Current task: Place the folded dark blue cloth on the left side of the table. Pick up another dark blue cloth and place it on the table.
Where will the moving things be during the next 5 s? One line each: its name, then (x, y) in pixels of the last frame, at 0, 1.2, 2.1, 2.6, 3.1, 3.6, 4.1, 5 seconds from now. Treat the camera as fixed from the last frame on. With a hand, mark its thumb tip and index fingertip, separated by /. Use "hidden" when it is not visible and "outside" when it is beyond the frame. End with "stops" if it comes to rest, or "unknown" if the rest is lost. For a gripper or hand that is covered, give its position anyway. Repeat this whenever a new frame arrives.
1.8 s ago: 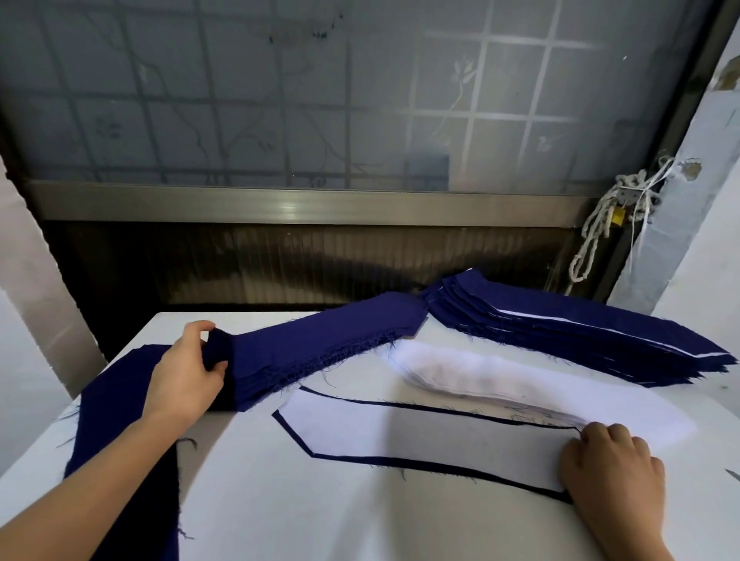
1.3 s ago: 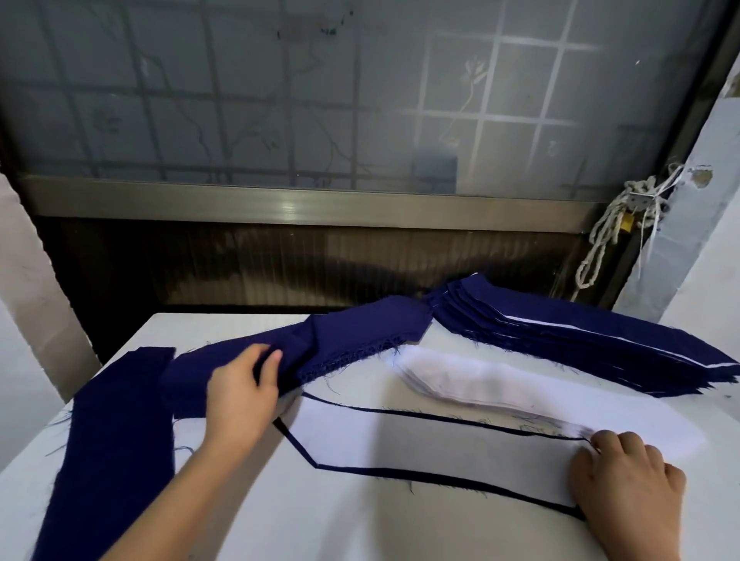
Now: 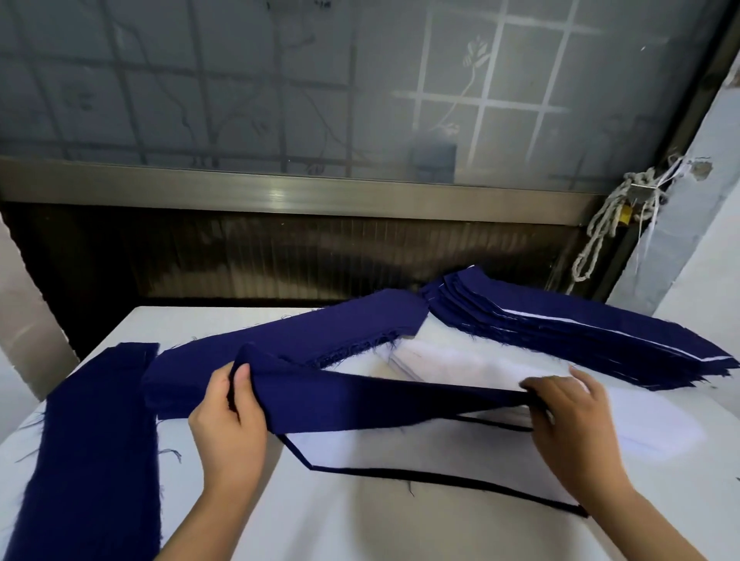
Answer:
dark blue cloth strip: (376, 400) (438, 448) (431, 447) (316, 477) (268, 478) (193, 479) (59, 480) (59, 480)
left hand: (239, 367)/(251, 366) (299, 399)/(280, 401) (306, 412)/(288, 425) (163, 377)/(145, 406) unknown
right hand: (542, 408)/(526, 391) (594, 452)/(601, 430) (560, 449)/(576, 459) (464, 535)/(478, 543) unknown

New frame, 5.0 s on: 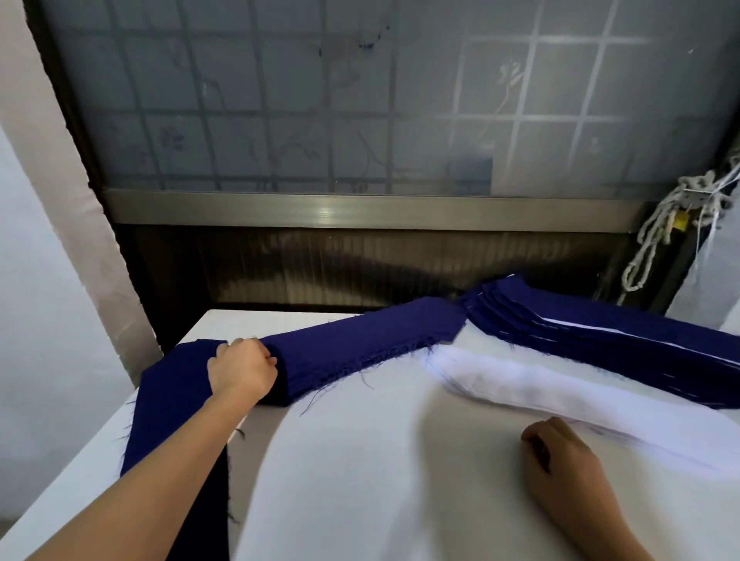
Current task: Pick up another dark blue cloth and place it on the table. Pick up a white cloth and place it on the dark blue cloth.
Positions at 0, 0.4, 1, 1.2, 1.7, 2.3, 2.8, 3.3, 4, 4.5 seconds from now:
dark blue cloth strip: (353, 340) (354, 337) (361, 336) (373, 331) (392, 360) (404, 404) (452, 433) (463, 444) (449, 439) (449, 439)
white cloth strip: (578, 399) (578, 399) (578, 399) (578, 399) (578, 399) (578, 399) (578, 399) (578, 399) (549, 392) (550, 392)
left hand: (267, 352)/(263, 353) (281, 369)/(285, 373) (290, 357)/(285, 348) (307, 371)/(311, 358) (367, 437)/(386, 420) (304, 376)/(312, 375) (315, 377)/(312, 386) (357, 412)/(353, 416) (355, 412)/(350, 420) (355, 411)/(349, 420)
right hand: (533, 454)/(525, 453) (532, 458)/(531, 461) (532, 457)/(530, 461) (533, 455)/(532, 459) (463, 447)/(458, 393) (538, 426)/(527, 412) (617, 428)/(641, 408) (607, 436)/(604, 437) (481, 352)/(477, 349) (484, 367)/(479, 370)

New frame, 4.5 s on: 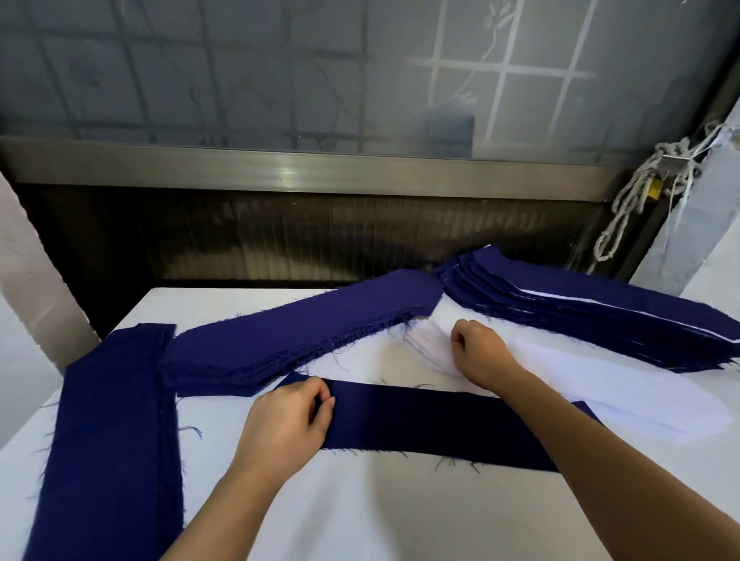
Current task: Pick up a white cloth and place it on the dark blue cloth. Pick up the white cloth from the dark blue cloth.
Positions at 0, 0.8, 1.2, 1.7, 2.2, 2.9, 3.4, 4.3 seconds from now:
white cloth strip: (561, 376) (563, 370) (470, 415) (487, 408) (434, 417) stops
left hand: (329, 397)/(322, 408) (326, 383)/(325, 397) (326, 377)/(314, 420) (306, 380)/(286, 413) (298, 387)/(283, 416) (290, 388)/(283, 416) (288, 389)/(283, 395) (319, 396)/(307, 413)
right hand: (464, 342)/(458, 345) (456, 326)/(450, 334) (348, 397)/(349, 402) (422, 393)/(402, 357) (578, 433)/(564, 396) (601, 445)/(594, 413) (604, 440)/(604, 404) (535, 372)/(528, 369)

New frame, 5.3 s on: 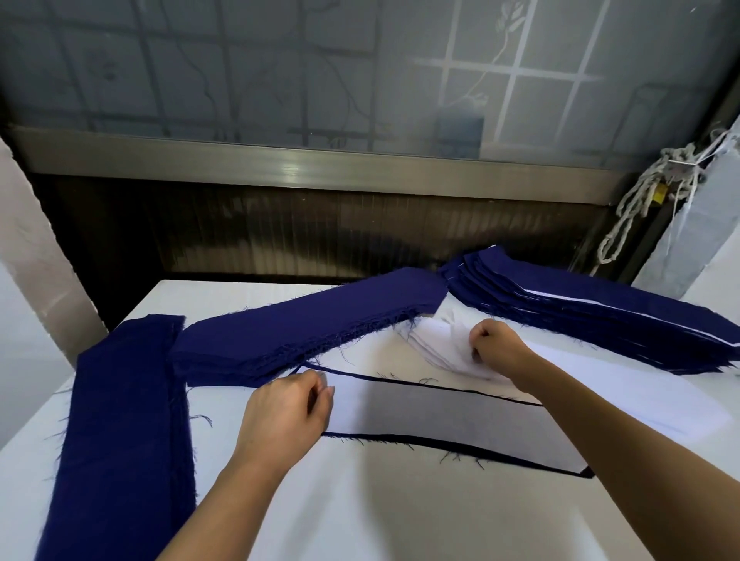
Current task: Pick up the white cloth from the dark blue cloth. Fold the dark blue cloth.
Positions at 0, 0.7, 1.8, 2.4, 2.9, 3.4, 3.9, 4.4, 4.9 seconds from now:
white cloth strip: (567, 365) (478, 419) (474, 421) (471, 420) (482, 426) (486, 437) stops
dark blue cloth strip: (310, 322) (310, 322) (310, 322) (310, 322) (310, 322) (333, 313) (335, 312) (336, 314) (367, 322)
left hand: (327, 387)/(309, 408) (331, 377)/(311, 417) (306, 382)/(291, 404) (312, 377)/(297, 396) (311, 386)/(300, 394) (238, 326)/(219, 323) (250, 339)/(244, 340) (260, 328)/(246, 319) (330, 383)/(348, 369)
right hand: (486, 342)/(473, 345) (343, 386)/(346, 398) (603, 434)/(599, 402) (610, 437)/(610, 411) (618, 443)/(610, 421) (618, 448)/(607, 432) (615, 448)/(609, 439) (613, 447)/(609, 441) (583, 421)/(579, 398)

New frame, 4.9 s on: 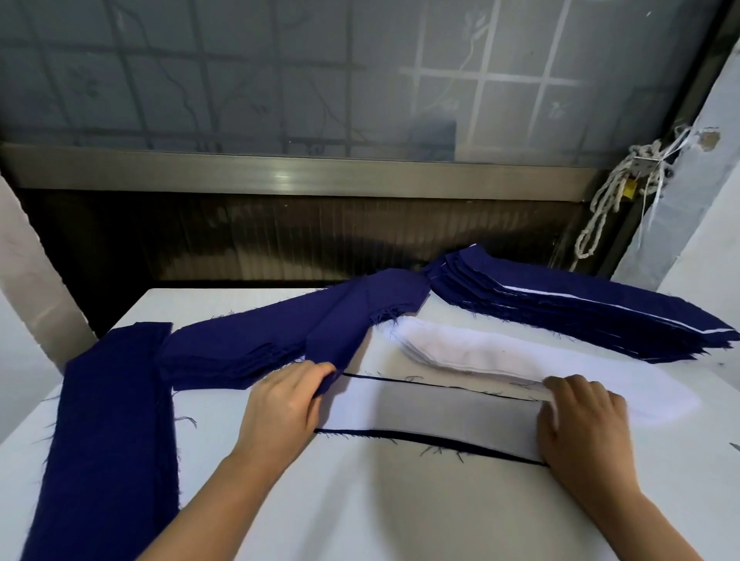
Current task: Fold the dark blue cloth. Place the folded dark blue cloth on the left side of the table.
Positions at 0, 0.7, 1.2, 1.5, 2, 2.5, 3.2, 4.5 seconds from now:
dark blue cloth strip: (347, 322) (356, 367) (420, 383) (428, 402) (430, 416) (427, 414) (425, 415) hidden
left hand: (310, 382)/(327, 367) (259, 358)/(265, 348) (274, 348)/(271, 375) (271, 355)/(276, 358) (282, 368)/(284, 371) (285, 363)/(279, 366) (311, 376)/(284, 384) unknown
right hand: (556, 410)/(552, 388) (452, 366)/(439, 360) (568, 395)/(581, 373) (598, 399)/(610, 377) (587, 422)/(584, 403) (591, 424)/(584, 402) (560, 404)/(582, 420) unknown

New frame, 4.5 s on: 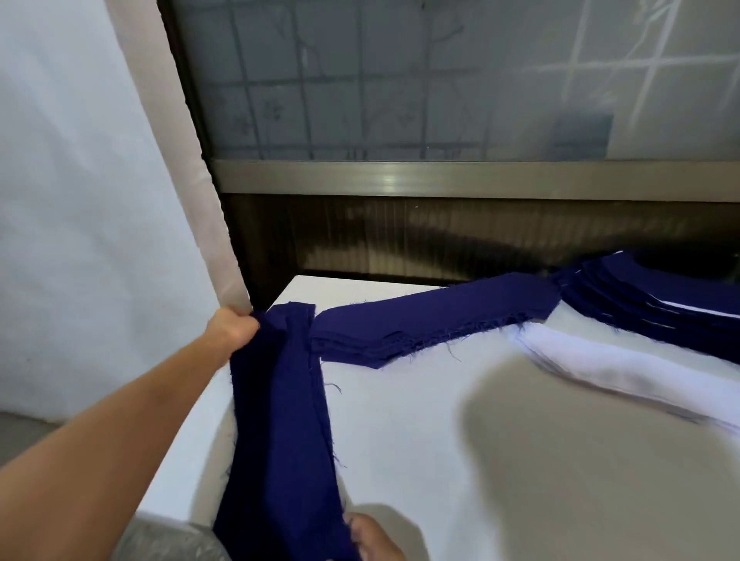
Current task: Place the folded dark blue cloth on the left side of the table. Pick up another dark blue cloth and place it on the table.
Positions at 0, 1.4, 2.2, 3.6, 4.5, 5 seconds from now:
dark blue cloth strip: (434, 315) (434, 315) (442, 318) (445, 307) (463, 302) (536, 355)

